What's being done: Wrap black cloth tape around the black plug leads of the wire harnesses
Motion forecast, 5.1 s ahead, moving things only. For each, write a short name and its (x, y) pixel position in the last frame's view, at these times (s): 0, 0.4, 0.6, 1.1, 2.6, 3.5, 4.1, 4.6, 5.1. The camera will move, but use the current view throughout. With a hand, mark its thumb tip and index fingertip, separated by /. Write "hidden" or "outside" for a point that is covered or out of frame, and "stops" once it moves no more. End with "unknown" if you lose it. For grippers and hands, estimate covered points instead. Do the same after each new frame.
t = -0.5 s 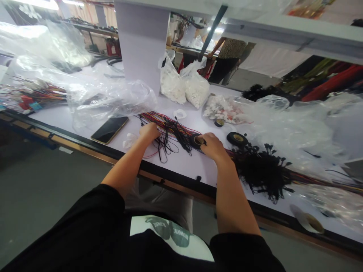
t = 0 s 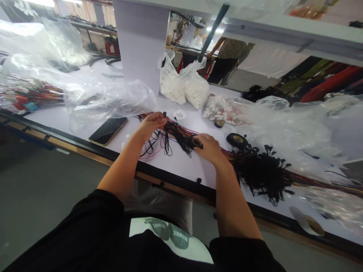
black cloth tape roll: (197, 141) (196, 144) (196, 140) (189, 139) (185, 140) (189, 144) (178, 129) (191, 152) (185, 130)
black plug lead harness: (163, 121) (170, 128) (174, 127) (182, 129) (183, 133) (186, 135) (188, 136) (191, 138) (190, 139)
left hand: (168, 120)/(163, 122) (176, 124)/(170, 126) (180, 129)/(176, 124) (182, 133)/(184, 130) (179, 133)/(182, 131) (182, 134)/(184, 135) (192, 140)/(183, 141) (188, 141)/(187, 141) (186, 138)/(183, 138)
right hand: (196, 147)/(191, 140) (203, 150)/(193, 141) (195, 145)/(190, 136) (189, 145)/(189, 134) (188, 138)/(185, 134) (186, 138)/(184, 136) (185, 141)/(185, 135) (192, 137)/(193, 140) (189, 136)/(189, 137)

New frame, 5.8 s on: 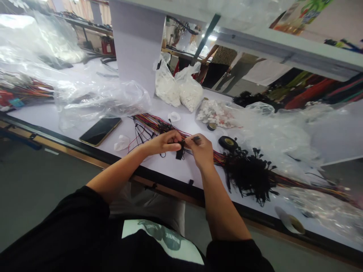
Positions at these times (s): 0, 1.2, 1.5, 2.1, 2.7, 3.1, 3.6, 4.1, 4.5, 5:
black cloth tape roll: (180, 152) (179, 151) (177, 137) (173, 132) (176, 135) (171, 132) (178, 137) (174, 131) (176, 140) (183, 137)
black plug lead harness: (186, 141) (188, 140) (186, 139) (193, 140) (190, 140) (194, 141) (192, 141) (193, 140) (202, 139) (198, 138)
left hand: (182, 152)/(179, 143) (180, 154)/(179, 143) (177, 142)/(174, 142) (183, 144)/(179, 142) (180, 142)/(176, 141) (182, 138)/(179, 141) (180, 143)/(174, 141) (184, 132)/(179, 137) (182, 154)/(181, 144) (179, 145)/(175, 145)
right hand: (185, 138)/(187, 140) (184, 137)/(188, 141) (181, 137)/(182, 139) (184, 135)/(189, 141) (181, 138)/(182, 139) (182, 136)/(188, 141) (182, 137)/(186, 142) (182, 138)/(185, 140) (189, 135)/(195, 140) (185, 136)/(188, 139)

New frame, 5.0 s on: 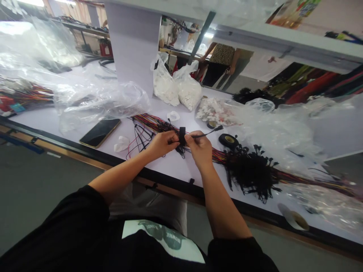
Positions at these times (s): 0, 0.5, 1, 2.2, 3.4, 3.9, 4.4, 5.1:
black cloth tape roll: (182, 136) (180, 131) (180, 134) (192, 157) (174, 137) (185, 160) (180, 148) (170, 138)
black plug lead harness: (197, 137) (201, 138) (203, 136) (210, 136) (208, 137) (204, 141) (199, 139) (200, 140)
left hand: (179, 144)/(175, 144) (176, 142)/(177, 140) (179, 143)/(179, 142) (177, 162)/(181, 144) (181, 135)/(184, 140) (182, 156)/(178, 150) (177, 145)/(177, 147) (176, 140)/(177, 140)
right hand: (184, 135)/(187, 138) (187, 134)/(191, 137) (189, 132)/(194, 137) (194, 134)/(198, 141) (186, 140)/(191, 144) (183, 143)/(190, 148) (178, 142)/(182, 143) (179, 144)/(185, 148)

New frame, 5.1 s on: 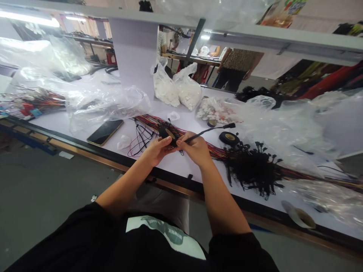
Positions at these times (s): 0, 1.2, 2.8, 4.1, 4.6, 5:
black cloth tape roll: (168, 135) (173, 149) (179, 142) hidden (186, 142) (186, 142)
black plug lead harness: (196, 136) (178, 130) (176, 152) (183, 135) (291, 158) hidden
black plug lead harness: hidden hidden hidden hidden (139, 127) (154, 128)
left hand: (173, 136)/(175, 137) (167, 146)/(167, 149) (169, 163)/(163, 168) (167, 149)/(168, 146) (142, 131)/(136, 134) unknown
right hand: (176, 140)/(182, 144) (169, 150)/(168, 148) (176, 141)/(174, 137) (169, 135)/(176, 146) (258, 144)/(264, 151) (272, 142)/(291, 144)

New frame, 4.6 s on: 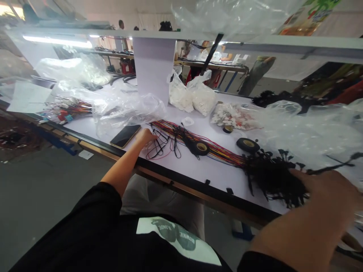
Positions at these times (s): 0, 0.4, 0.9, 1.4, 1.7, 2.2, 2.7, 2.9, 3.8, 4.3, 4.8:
black cloth tape roll: (201, 148) (201, 148) (201, 148) (201, 148) (201, 147) (195, 146) (195, 148) (195, 147) (194, 136) (191, 136) (188, 136)
black plug lead harness: (154, 133) (170, 134) (196, 135) (194, 140) (189, 135) (193, 136) (195, 138) (195, 140) (203, 141) (196, 143) (202, 144)
right hand: (281, 153)/(288, 161) (298, 152)/(322, 155) (199, 133)/(197, 135) (201, 142)/(200, 138) (204, 156)/(198, 153) (197, 151)/(194, 148) (194, 150)/(192, 148) (193, 148)/(194, 140) (203, 140)/(202, 141) (195, 143)/(194, 143) (200, 141)/(199, 145)

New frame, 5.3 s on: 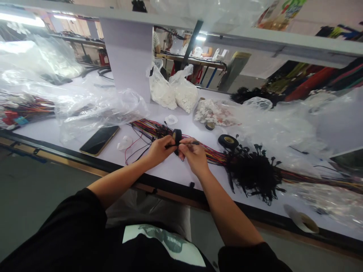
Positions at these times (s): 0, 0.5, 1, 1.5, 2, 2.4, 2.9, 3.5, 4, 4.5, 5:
black cloth tape roll: (177, 138) (173, 140) (179, 151) (176, 135) (178, 159) (175, 140) (170, 140) (178, 140) (172, 144) (178, 161) (178, 138)
black plug lead harness: (185, 144) (188, 146) (191, 145) (189, 145) (194, 144) (188, 146) (199, 144) (193, 146) (202, 142) (196, 146) (196, 146)
left hand: (177, 146)/(172, 147) (173, 137)/(178, 142) (181, 159)/(175, 147) (181, 142)/(174, 137) (175, 171)/(179, 151) (179, 147)/(172, 145) (175, 155)/(175, 144) (181, 146)/(172, 143) (177, 159)/(177, 145) (183, 155)/(178, 147) (181, 149)/(176, 149)
right hand: (179, 144)/(181, 145) (180, 143)/(182, 146) (183, 143)/(186, 147) (182, 143)/(183, 146) (184, 141)/(189, 145) (179, 145)/(181, 145) (186, 139)/(190, 145) (182, 143)/(183, 146) (188, 138)/(192, 145) (183, 143)/(187, 150) (180, 144)/(183, 146)

